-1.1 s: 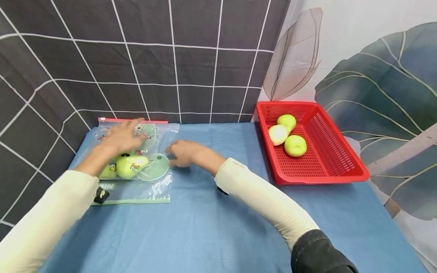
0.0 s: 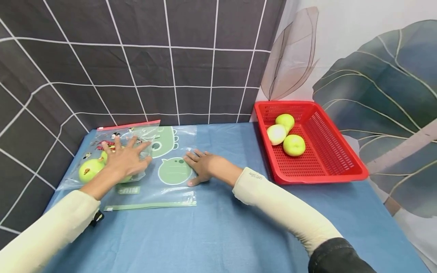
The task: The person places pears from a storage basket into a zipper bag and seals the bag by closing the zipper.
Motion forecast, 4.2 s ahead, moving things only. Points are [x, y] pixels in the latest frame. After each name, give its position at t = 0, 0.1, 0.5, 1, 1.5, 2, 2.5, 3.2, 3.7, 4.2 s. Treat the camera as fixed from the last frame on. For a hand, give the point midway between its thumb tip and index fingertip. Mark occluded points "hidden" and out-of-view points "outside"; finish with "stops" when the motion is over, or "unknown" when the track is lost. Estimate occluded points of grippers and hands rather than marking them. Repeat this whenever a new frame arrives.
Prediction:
Mickey zipper bag of pears: [104, 155] [100, 156] [97, 166] stops
green dinosaur zipper bag: [160, 165] [168, 165] [197, 166] [202, 165] stops
left hand: [152, 149] [148, 149] [145, 151] [147, 149] [171, 153] [207, 197] [205, 206] [204, 203] [205, 202] [208, 203]
right hand: [188, 170] [197, 170] [227, 172] [231, 170] [243, 145] [289, 132] [301, 142] stops

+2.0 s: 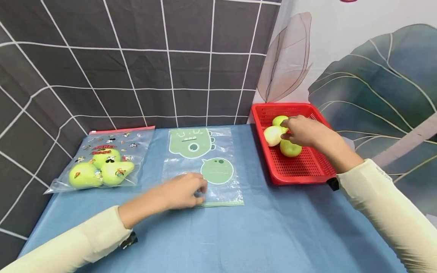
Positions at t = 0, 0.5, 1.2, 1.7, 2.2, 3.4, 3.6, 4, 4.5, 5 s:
green dinosaur zipper bag: [201, 165] [201, 165] [201, 165] [201, 165] [201, 165] [196, 153] [197, 149] [207, 136] [209, 135] [216, 130]
round green pear: [290, 147] [290, 147] [290, 147] [290, 146] [291, 148] [295, 137] [294, 136] [292, 132] [285, 124] [272, 92]
left hand: [205, 198] [203, 207] [202, 204] [203, 204] [206, 204] [207, 135] [210, 119] [213, 97] [209, 93] [213, 88]
right hand: [285, 133] [297, 143] [297, 145] [295, 144] [298, 146] [305, 136] [304, 135] [301, 132] [295, 119] [283, 91]

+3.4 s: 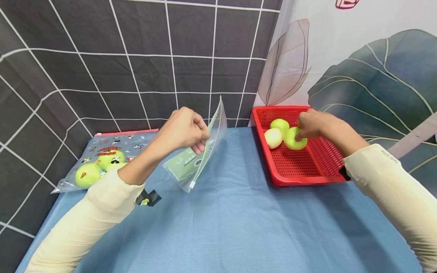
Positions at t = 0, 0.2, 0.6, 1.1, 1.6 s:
green dinosaur zipper bag: [198, 153] [199, 149] [209, 137] [211, 136] [218, 131]
round green pear: [295, 139] [294, 137] [292, 134] [285, 125] [271, 95]
left hand: [209, 135] [212, 120] [215, 99] [211, 96] [215, 90]
right hand: [304, 138] [303, 137] [300, 134] [295, 121] [282, 93]

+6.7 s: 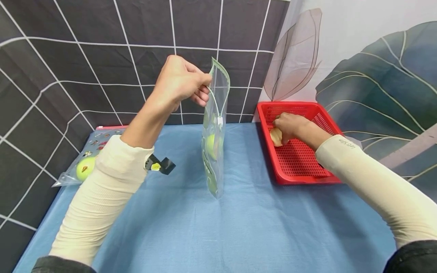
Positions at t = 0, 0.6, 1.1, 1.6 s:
pale yellow pear: [277, 136] [279, 139] [280, 135] [285, 125]
right hand: [282, 136] [285, 140] [289, 136] [293, 127]

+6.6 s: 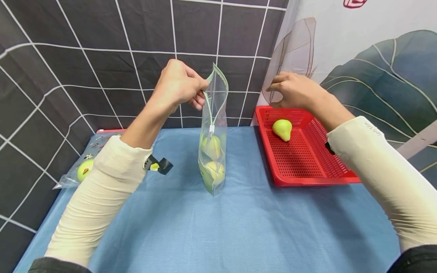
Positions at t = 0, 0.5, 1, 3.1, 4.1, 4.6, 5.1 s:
tapered green pear: [283, 129] [283, 129] [283, 129] [290, 133] [291, 121] [284, 117] [275, 107]
right hand: [274, 96] [278, 109] [286, 121] [294, 132] [297, 121] [289, 117] [280, 106]

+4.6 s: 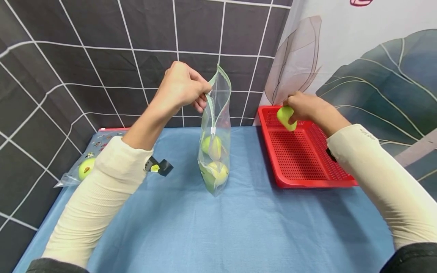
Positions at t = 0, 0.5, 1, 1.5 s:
tapered green pear: [287, 118] [278, 108] [269, 102] hidden
right hand: [292, 117] [283, 106] [275, 100] unknown

